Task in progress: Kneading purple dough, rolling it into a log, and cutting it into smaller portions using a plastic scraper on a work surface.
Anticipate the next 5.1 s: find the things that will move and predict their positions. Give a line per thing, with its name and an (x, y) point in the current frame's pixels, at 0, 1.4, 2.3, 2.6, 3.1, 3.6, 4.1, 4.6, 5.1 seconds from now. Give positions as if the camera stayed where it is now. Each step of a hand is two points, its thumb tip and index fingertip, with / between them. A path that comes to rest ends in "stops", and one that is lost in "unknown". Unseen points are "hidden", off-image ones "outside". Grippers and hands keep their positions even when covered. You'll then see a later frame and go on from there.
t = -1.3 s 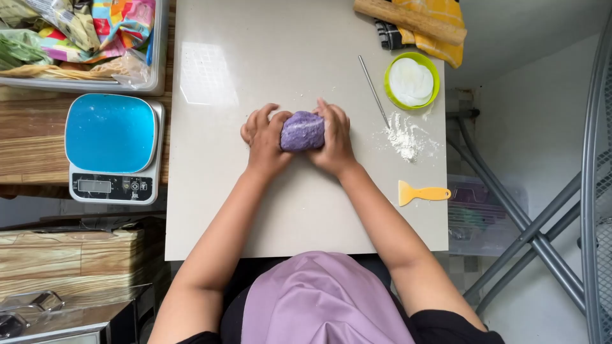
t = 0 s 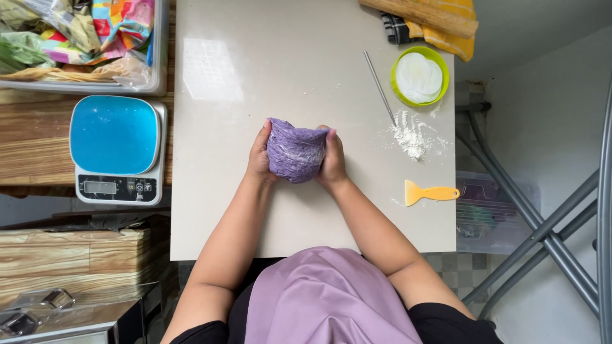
purple dough: (296, 152) (295, 152) (287, 153) (309, 138) (315, 131) (313, 141) (311, 131) (313, 133) (311, 153)
left hand: (272, 116)/(285, 128) (297, 144)/(290, 141) (270, 140)/(271, 148) (308, 173)/(299, 136) (321, 145)/(322, 116) (312, 108)/(303, 131) (291, 101)/(293, 98) (321, 122)/(311, 113) (304, 121)/(296, 149)
right hand: (334, 126)/(315, 139) (299, 157)/(316, 138) (318, 114)/(303, 127) (340, 131)/(336, 138) (327, 130)/(324, 102) (320, 108)/(323, 132) (329, 102)/(330, 103) (326, 123)/(317, 116) (317, 122)/(324, 146)

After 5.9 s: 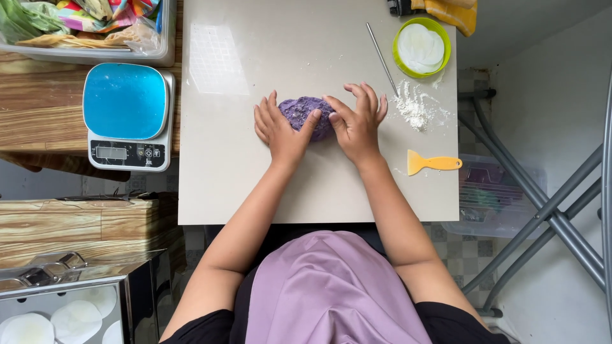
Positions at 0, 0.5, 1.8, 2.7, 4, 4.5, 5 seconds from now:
purple dough: (306, 118) (317, 118) (309, 120) (307, 114) (304, 108) (305, 96) (307, 108)
left hand: (320, 114)/(275, 94) (319, 117)/(291, 99) (301, 119)/(292, 100) (297, 123)/(277, 100) (314, 101)/(290, 85) (297, 76)/(293, 96) (312, 97)/(285, 69)
right hand: (329, 114)/(325, 97) (385, 106)/(411, 86) (328, 117)/(321, 104) (291, 94)/(303, 103) (316, 97)/(309, 83) (315, 66)/(322, 85) (324, 83)/(321, 72)

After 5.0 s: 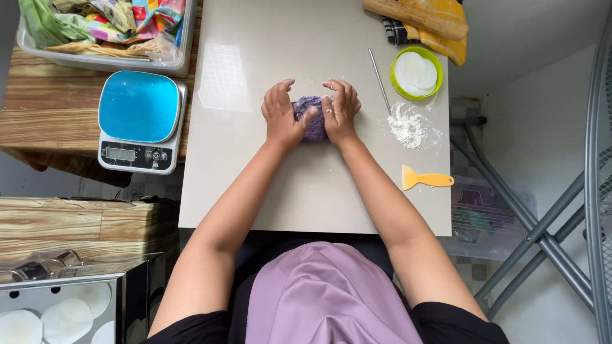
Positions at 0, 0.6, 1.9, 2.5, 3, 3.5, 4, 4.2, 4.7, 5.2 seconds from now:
purple dough: (311, 118) (320, 105) (311, 135) (303, 136) (311, 133) (312, 119) (311, 106) (311, 108) (317, 115) (323, 111)
left hand: (316, 108)/(293, 82) (310, 127)/(312, 89) (320, 115)/(306, 111) (296, 106)/(293, 118) (316, 131)/(313, 131) (316, 125)/(307, 100) (322, 92)/(313, 87) (305, 76)/(304, 93) (320, 109)/(294, 81) (324, 117)/(309, 103)
right hand: (328, 96)/(326, 86) (324, 124)/(323, 88) (344, 106)/(316, 111) (319, 86)/(307, 111) (320, 123)/(320, 140) (329, 115)/(317, 112) (317, 73)/(315, 91) (322, 69)/(321, 92) (352, 100)/(362, 80) (405, 131)/(403, 125)

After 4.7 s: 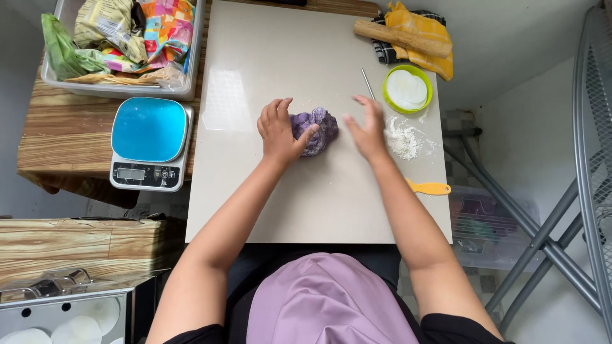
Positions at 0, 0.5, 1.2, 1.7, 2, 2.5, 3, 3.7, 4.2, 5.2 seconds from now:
purple dough: (314, 131) (320, 128) (314, 130) (300, 130) (299, 117) (301, 119) (305, 144) (306, 117) (311, 138) (304, 144)
left hand: (316, 125)/(291, 101) (321, 133)/(306, 120) (297, 115)/(298, 124) (287, 112)/(287, 131) (284, 95)/(286, 116) (289, 107)/(287, 107) (307, 146)/(294, 152) (305, 88)/(299, 100) (296, 115)/(296, 134) (307, 143)/(301, 138)
right hand: (346, 116)/(354, 97) (400, 143)/(397, 138) (408, 134)/(403, 127) (292, 115)/(300, 105) (301, 90)/(304, 95) (300, 109)/(309, 92) (309, 151)/(310, 147) (321, 77)/(316, 92) (331, 107)/(324, 123) (309, 131)/(301, 126)

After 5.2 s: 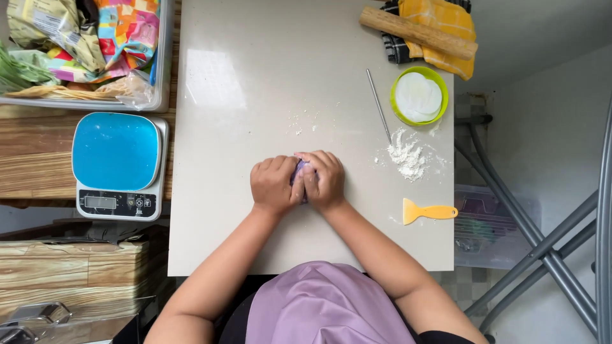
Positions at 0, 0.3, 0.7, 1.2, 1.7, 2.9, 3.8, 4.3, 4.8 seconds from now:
purple dough: (299, 178) (301, 163) (303, 168) (294, 167) (298, 177) (310, 176) (305, 132) (305, 157) (316, 208)
left hand: (303, 175)/(296, 165) (298, 140)/(289, 146) (290, 139)/(290, 146) (290, 154)/(275, 145) (297, 152)/(287, 159) (316, 176)/(301, 150) (301, 105)/(292, 118) (299, 139)/(294, 139) (287, 201)/(290, 193)
right hand: (305, 168)/(296, 158) (310, 127)/(310, 142) (322, 141)/(303, 144) (320, 140)/(316, 131) (311, 142)/(310, 159) (312, 165)/(317, 147) (316, 96)/(319, 114) (319, 134)/(315, 138) (354, 185)/(346, 180)

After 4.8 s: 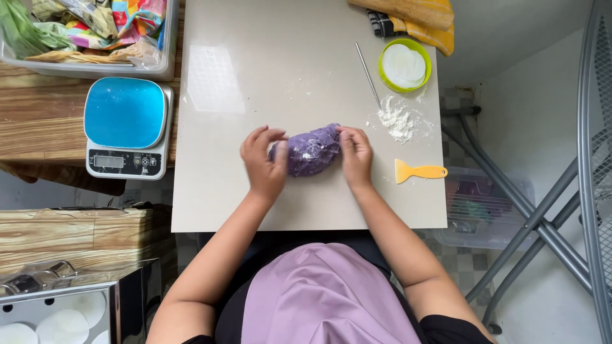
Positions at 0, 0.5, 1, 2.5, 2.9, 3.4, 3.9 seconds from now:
purple dough: (309, 151) (299, 129) (299, 99) (298, 83) (297, 62) (298, 71) (301, 119)
left hand: (282, 141)/(285, 135) (306, 115)/(297, 115) (294, 66)/(287, 84) (290, 59)/(285, 77) (285, 30)/(285, 51) (286, 46)/(287, 54) (286, 154)/(285, 143)
right hand: (344, 132)/(337, 129) (308, 104)/(300, 110) (305, 57)/(310, 85) (309, 59)/(317, 82) (306, 32)/(312, 52) (309, 47)/(316, 21) (323, 146)/(322, 145)

